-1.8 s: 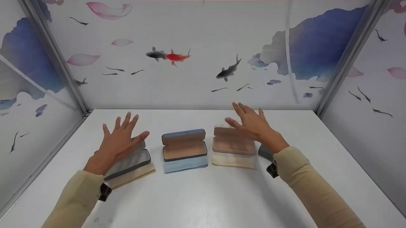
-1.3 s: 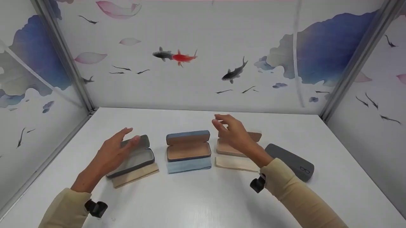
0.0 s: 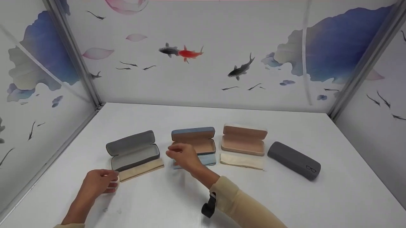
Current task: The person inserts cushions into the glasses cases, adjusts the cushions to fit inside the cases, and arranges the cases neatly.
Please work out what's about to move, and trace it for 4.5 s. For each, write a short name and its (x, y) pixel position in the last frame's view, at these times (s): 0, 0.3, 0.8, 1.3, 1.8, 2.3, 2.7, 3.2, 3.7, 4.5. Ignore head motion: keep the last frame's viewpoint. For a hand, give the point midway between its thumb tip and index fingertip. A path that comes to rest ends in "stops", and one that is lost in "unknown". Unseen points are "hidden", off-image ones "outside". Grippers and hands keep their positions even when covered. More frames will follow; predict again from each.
tan folded cloth: (141, 170) (141, 170) (141, 170) (140, 170) (137, 170) (136, 159) (136, 153) (134, 150) (136, 155) (134, 158)
left hand: (120, 173) (120, 176) (124, 176) (126, 176) (121, 171) (118, 161) (118, 154) (118, 153) (120, 156) (119, 161)
right hand: (171, 151) (166, 156) (164, 158) (162, 162) (161, 164) (159, 153) (159, 144) (157, 140) (156, 143) (156, 148)

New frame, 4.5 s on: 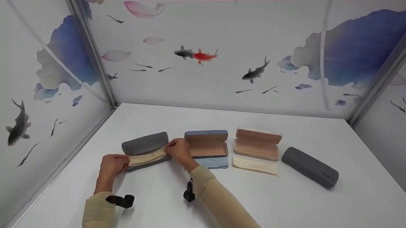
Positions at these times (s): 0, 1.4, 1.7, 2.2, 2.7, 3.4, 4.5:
left hand: (133, 160) (127, 148) (129, 149) (127, 150) (129, 150) (133, 153) (134, 157)
right hand: (169, 149) (168, 137) (172, 136) (171, 137) (169, 136) (170, 141) (171, 150)

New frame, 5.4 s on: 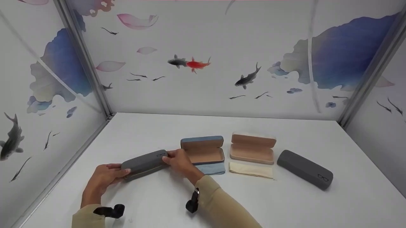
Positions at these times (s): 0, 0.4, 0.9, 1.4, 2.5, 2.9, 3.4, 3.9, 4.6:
gray glasses case: (145, 164) (144, 164) (145, 164) (145, 164) (154, 165) stops
left hand: (130, 169) (131, 169) (131, 171) (131, 170) (131, 144) (148, 135) (167, 136) (173, 143) (180, 159)
right hand: (166, 156) (167, 156) (168, 157) (169, 158) (181, 136) (199, 131) (219, 133) (227, 141) (228, 157)

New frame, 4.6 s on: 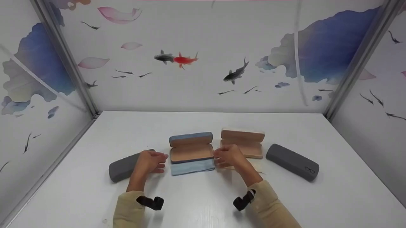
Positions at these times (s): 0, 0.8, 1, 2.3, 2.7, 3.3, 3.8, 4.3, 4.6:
light blue folded cloth: (193, 167) (193, 167) (193, 167) (190, 164) (190, 157) (191, 151) stops
left hand: (169, 157) (177, 167) (177, 168) (174, 161) (173, 155) (174, 149) (174, 146) (175, 148) (176, 150)
right hand: (217, 153) (215, 163) (215, 163) (213, 157) (213, 152) (212, 145) stops

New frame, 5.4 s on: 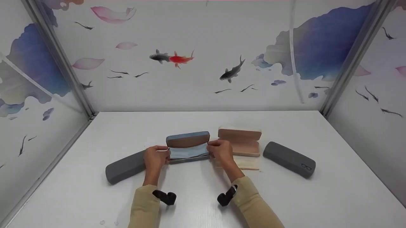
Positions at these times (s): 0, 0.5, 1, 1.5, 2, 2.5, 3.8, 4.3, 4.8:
left hand: (173, 151) (168, 146) (168, 142) (173, 139) (173, 139) (177, 145) (174, 150) stops
right hand: (211, 146) (214, 142) (213, 133) (211, 130) (210, 132) (208, 137) (209, 146) (210, 149) (210, 150)

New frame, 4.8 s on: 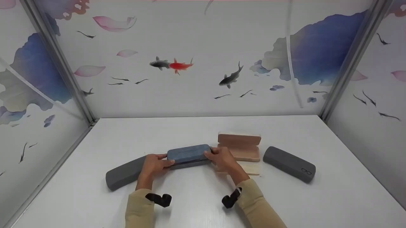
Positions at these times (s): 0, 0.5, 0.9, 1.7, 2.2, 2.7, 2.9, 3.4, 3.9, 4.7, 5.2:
left hand: (173, 159) (173, 160) (173, 160) (172, 151) (188, 142) (209, 140) (212, 142) (216, 154) (219, 164) (222, 168) (225, 167)
right hand: (210, 156) (208, 157) (208, 153) (213, 146) (230, 141) (251, 142) (256, 145) (260, 155) (260, 163) (257, 168) (257, 168)

